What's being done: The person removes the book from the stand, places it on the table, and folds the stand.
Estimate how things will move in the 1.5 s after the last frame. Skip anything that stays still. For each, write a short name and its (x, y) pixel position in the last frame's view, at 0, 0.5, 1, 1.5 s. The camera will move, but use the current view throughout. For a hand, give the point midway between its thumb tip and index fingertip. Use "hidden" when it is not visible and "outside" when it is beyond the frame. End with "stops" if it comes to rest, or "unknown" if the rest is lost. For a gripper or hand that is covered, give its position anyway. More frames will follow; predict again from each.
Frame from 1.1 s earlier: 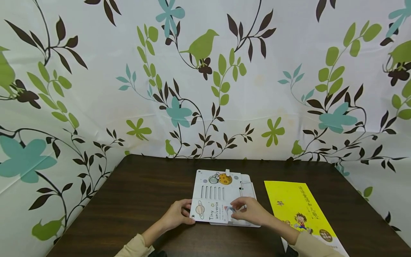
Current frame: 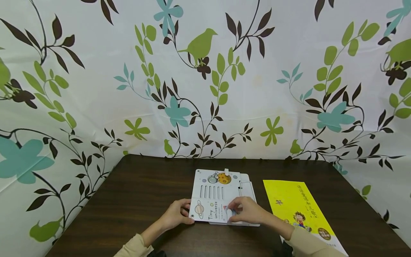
right hand: (227, 216) (227, 178) (227, 175) unknown

